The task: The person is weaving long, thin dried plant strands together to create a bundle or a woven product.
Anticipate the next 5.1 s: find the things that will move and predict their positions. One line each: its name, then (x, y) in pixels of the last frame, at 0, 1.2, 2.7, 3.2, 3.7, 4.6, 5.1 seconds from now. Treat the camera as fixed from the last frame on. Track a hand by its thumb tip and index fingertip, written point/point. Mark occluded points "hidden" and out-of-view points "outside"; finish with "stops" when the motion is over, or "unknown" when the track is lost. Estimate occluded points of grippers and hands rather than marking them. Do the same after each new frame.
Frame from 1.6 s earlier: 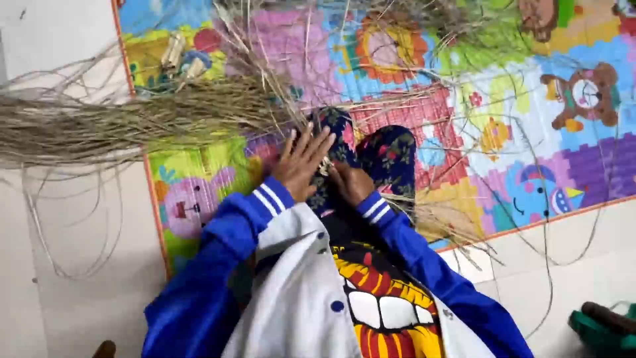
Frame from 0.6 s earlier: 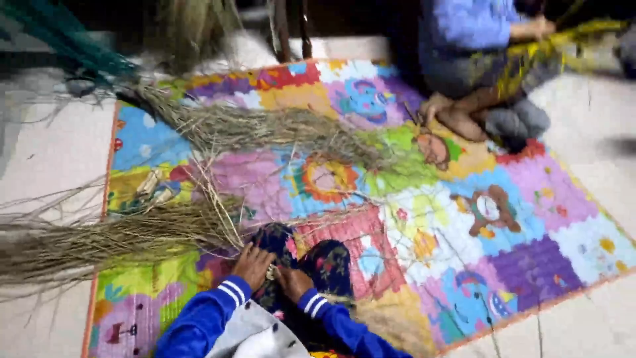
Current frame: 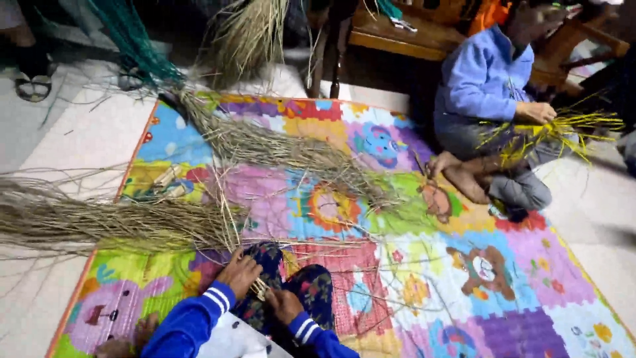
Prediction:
partly woven bundle of dried strands: (259, 288) (267, 276) (284, 314) (276, 287) (284, 275) stops
single long dried strand: hidden hidden hidden hidden (314, 258) (329, 285) (321, 282)
left hand: (245, 271)/(255, 269) (231, 205)/(230, 179) (257, 289)/(255, 273) (251, 291)/(266, 249) (273, 260)/(277, 244) (310, 268)/(310, 274) (261, 293)/(263, 293)
right hand: (266, 294)/(268, 303) (280, 299)/(283, 301) outside (304, 265)/(306, 254) (313, 256)/(315, 257) (325, 289)/(313, 288) (376, 272)/(370, 274)

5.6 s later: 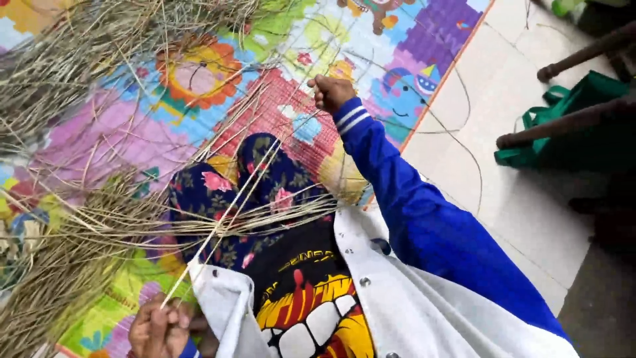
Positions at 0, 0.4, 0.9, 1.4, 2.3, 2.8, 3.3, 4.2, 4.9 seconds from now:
partly woven bundle of dried strands: (221, 228) (221, 228) (221, 228) (221, 228) (221, 228) (221, 228) (218, 240) (217, 242) (214, 245)
single long dried strand: (243, 189) (247, 193) (268, 189) (268, 190) (209, 229) (179, 230) (179, 261) hidden hidden
left hand: (159, 316)/(165, 309) (161, 326)/(170, 321) (197, 316)/(201, 317) (197, 319)/(201, 327) (212, 247)/(213, 235) (175, 238)/(172, 227) unknown
right hand: (318, 76)/(311, 82) (327, 72)/(319, 76) (335, 62)/(328, 65) (342, 56)/(335, 58) (243, 196)/(235, 190) (186, 234)/(187, 233) (222, 231)/(220, 230) (222, 237)/(224, 235) (221, 237)/(221, 236)

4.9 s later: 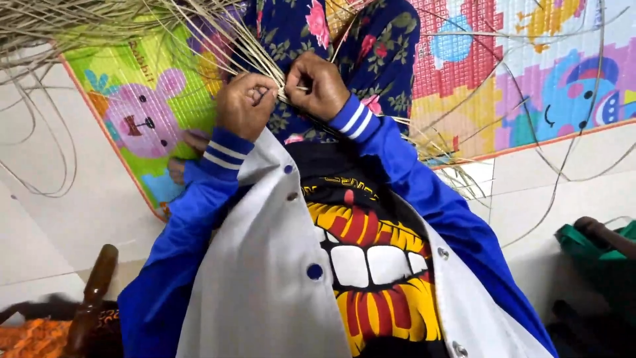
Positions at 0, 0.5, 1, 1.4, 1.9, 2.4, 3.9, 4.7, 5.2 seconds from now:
left hand: (274, 93)/(274, 91) (274, 88)/(269, 91) (276, 93)/(269, 94) (275, 97)/(269, 91) (276, 97)/(271, 94) (277, 98)/(271, 95) (277, 96)/(273, 84) (280, 103)/(275, 102) (278, 103)/(274, 106)
right hand: (292, 87)/(295, 86) (289, 85)/(293, 83) (286, 86)/(291, 82) (288, 84)/(290, 82) (299, 94)/(303, 93) (294, 89)/(300, 86) (293, 89)/(295, 87) (292, 79)/(293, 76) (422, 9)/outside

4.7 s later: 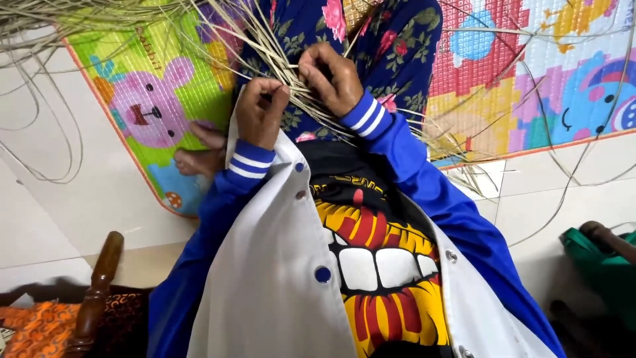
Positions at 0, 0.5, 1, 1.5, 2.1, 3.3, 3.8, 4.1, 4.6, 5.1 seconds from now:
right hand: (301, 68)/(302, 65) outside (625, 4)/(618, 6) (366, 57)/(364, 48) (297, 94)/(290, 82) (302, 85)/(296, 77) (308, 95)/(310, 92) (313, 94)/(315, 87) (310, 93)/(312, 89) (308, 87)/(313, 84)

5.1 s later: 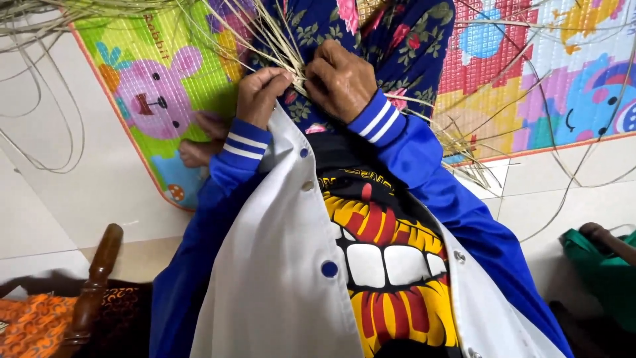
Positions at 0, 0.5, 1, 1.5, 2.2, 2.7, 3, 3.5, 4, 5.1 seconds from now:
left hand: (286, 78)/(293, 75) (288, 82)/(286, 81) (286, 79)/(288, 78) (289, 89)/(287, 88) (290, 87)/(288, 90) (291, 87)/(289, 89) (290, 88)/(289, 90) (291, 81)/(290, 82) (289, 82)/(289, 82) (290, 86)/(290, 87)
right hand: (310, 76)/(315, 73) (309, 73)/(313, 69) (312, 72)/(308, 67) (305, 89)/(305, 72) (302, 71)/(307, 67) (301, 69)/(305, 68) (300, 70)/(304, 68) (311, 101)/(316, 88) (308, 96)/(311, 87) (304, 87)/(311, 80)

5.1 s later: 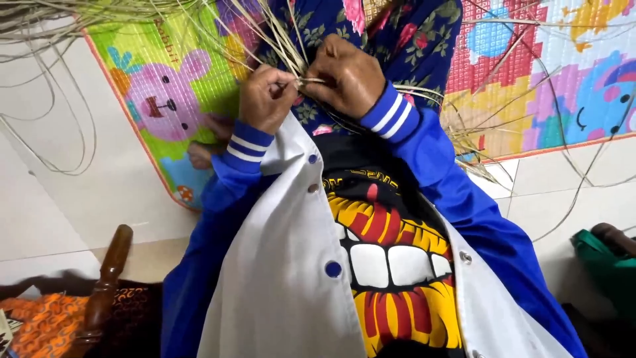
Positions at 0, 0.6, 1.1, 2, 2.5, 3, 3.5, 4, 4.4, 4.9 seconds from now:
right hand: (309, 86)/(315, 79) (316, 107)/(310, 97) (303, 70)/(302, 68) (307, 87)/(305, 81) (306, 85)/(301, 77) (301, 73)/(296, 65) (307, 85)/(311, 85) (308, 89)/(308, 88) stops

